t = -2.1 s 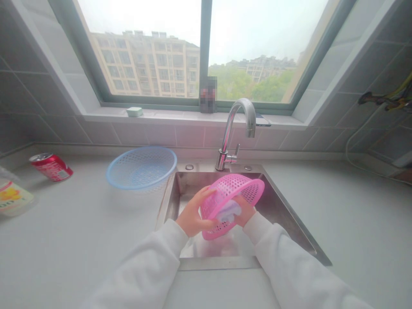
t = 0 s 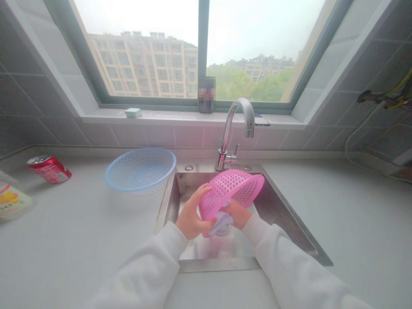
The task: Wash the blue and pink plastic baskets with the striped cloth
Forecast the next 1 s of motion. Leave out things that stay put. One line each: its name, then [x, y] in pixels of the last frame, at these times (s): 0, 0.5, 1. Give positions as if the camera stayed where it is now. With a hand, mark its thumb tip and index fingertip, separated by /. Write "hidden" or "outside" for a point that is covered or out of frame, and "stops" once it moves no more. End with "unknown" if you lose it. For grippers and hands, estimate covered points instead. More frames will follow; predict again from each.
pink plastic basket: [230, 197] [226, 207] [230, 201]
pale purple striped cloth: [221, 222] [225, 216] [229, 210]
left hand: [213, 219]/[211, 188] [219, 228]/[215, 192] [216, 238]/[210, 188]

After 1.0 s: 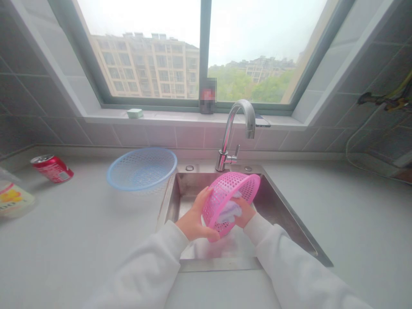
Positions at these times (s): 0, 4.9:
pale purple striped cloth: [229, 210] [220, 228]
left hand: [216, 238]/[211, 188] [213, 226]/[214, 189]
right hand: [219, 207]/[215, 197] [210, 214]/[205, 204]

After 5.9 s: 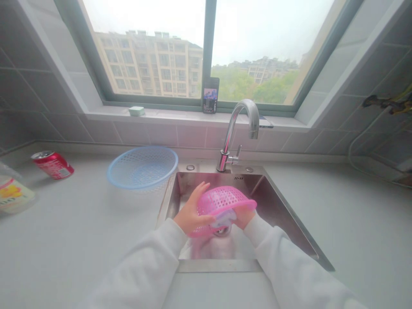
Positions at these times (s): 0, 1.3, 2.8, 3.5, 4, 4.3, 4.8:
pink plastic basket: [223, 208] [232, 203] [231, 202] stops
pale purple striped cloth: hidden hidden [220, 216] [219, 220] [218, 223] [220, 218] [218, 225]
left hand: [217, 221]/[209, 185] [214, 215]/[210, 185] [215, 212]/[208, 185] [214, 214]/[209, 186] stops

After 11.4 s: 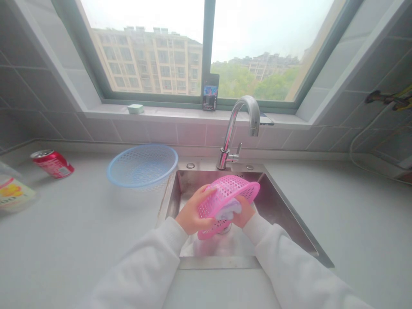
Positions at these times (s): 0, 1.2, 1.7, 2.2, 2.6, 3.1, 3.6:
pale purple striped cloth: [228, 210] [221, 215] [220, 221] [222, 223] [219, 224] [217, 226] [218, 228]
left hand: [215, 221]/[217, 189] [215, 217]/[210, 182] [213, 218]/[213, 185] [212, 213]/[211, 183] [212, 214]/[212, 184] [211, 212]/[212, 184] [212, 215]/[215, 186]
right hand: [219, 206]/[215, 197] [215, 204]/[210, 200] [213, 206]/[209, 202] [214, 214]/[213, 207] [212, 214]/[209, 208] [212, 215]/[210, 211] [211, 217]/[208, 213]

